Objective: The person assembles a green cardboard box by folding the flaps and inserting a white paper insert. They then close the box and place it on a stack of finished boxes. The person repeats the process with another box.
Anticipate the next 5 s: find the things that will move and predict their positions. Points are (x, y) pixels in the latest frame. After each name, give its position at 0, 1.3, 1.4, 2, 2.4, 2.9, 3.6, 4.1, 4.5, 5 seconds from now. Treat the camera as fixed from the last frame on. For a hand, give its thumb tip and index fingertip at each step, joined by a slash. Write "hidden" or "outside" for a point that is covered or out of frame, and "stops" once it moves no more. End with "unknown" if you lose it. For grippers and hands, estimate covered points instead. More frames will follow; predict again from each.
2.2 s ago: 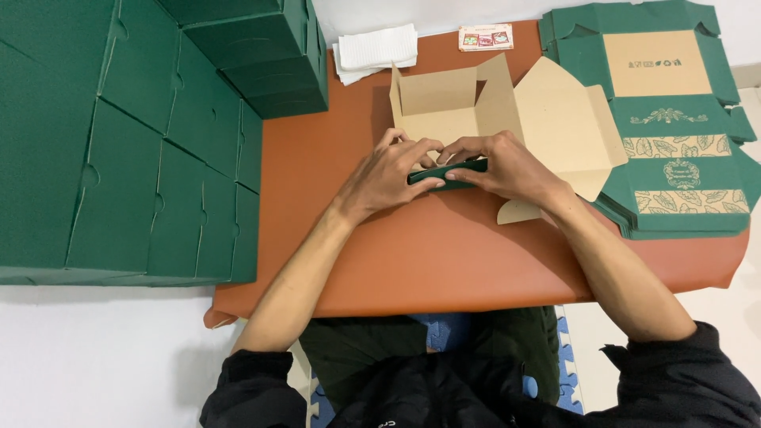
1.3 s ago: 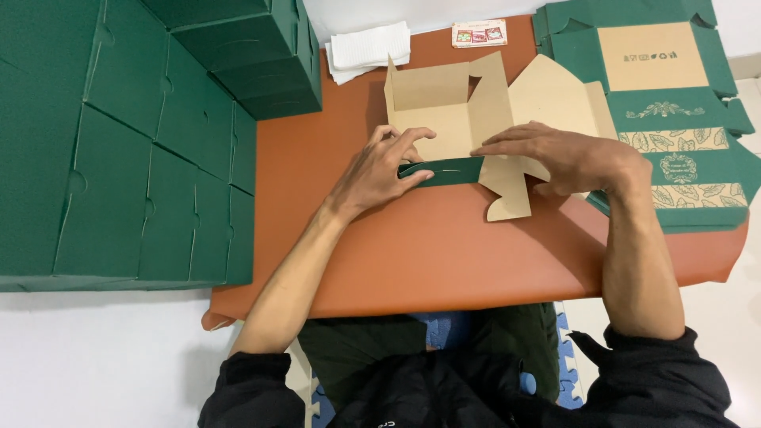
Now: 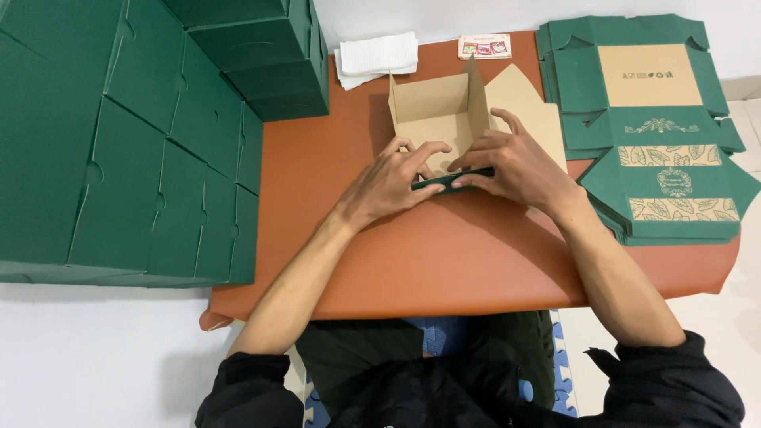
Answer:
green cardboard box with kraft interior: (445, 131) (450, 191) (448, 189) (407, 145) (420, 152) stops
left hand: (437, 190)/(450, 151) (432, 285)/(451, 230) (425, 277)/(446, 228) (415, 182)/(420, 176) (416, 195)/(434, 147) (420, 174)/(438, 143) (383, 211)/(408, 206) (407, 186)/(396, 185) (409, 184)/(410, 174) (423, 192)/(426, 173)
right hand: (454, 188)/(457, 170) (503, 157)/(475, 157) (498, 148)/(476, 150) (494, 183)/(481, 186) (465, 178)/(484, 174) (459, 185)/(460, 171) (449, 192)/(463, 179) (450, 197)/(463, 184) stops

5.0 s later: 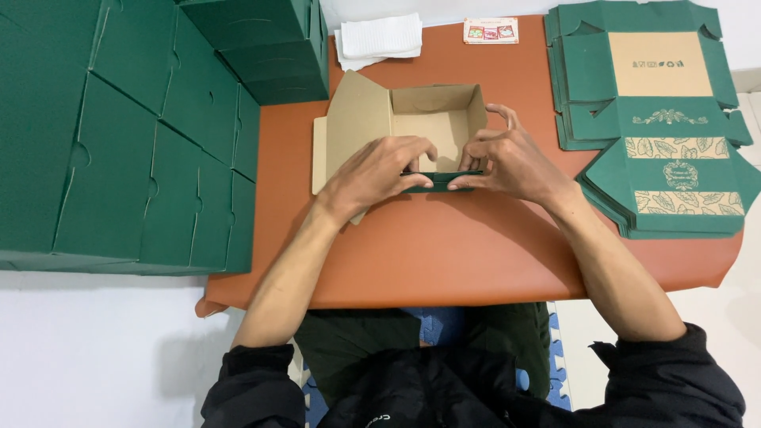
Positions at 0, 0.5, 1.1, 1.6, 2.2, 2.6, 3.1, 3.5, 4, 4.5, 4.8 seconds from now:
green cardboard box with kraft interior: (421, 137) (427, 144) (473, 166) (473, 166) (477, 160) (473, 153) (476, 153) (451, 169) (467, 157) (466, 144) (452, 148)
left hand: (426, 182)/(429, 163) (438, 189)/(439, 186) (406, 153)/(422, 162) (403, 117)/(380, 122) (400, 116)/(389, 91) (397, 106)/(392, 79) (395, 110)/(390, 81) (399, 113)/(387, 85) (399, 116)/(405, 87) (409, 101)/(409, 85) (402, 111)/(415, 86)
right hand: (451, 188)/(464, 175) (459, 167)/(472, 153) (513, 96)/(513, 88) (513, 94)/(500, 78) (517, 96)/(509, 78) (515, 98)/(530, 53) (520, 61)/(537, 61) unknown

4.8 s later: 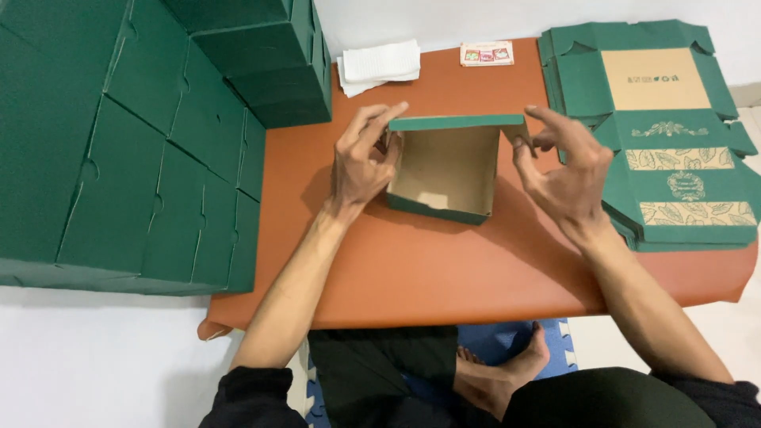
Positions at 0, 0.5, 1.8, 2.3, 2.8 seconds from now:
left hand: (395, 130)/(405, 105) (413, 142)/(419, 120) (420, 149)/(413, 118) (422, 180)/(419, 143) (419, 156)/(419, 130)
right hand: (523, 137)/(527, 103) (519, 148)/(518, 127) (511, 150)/(515, 124) (503, 167)/(508, 138) (523, 150)/(510, 132)

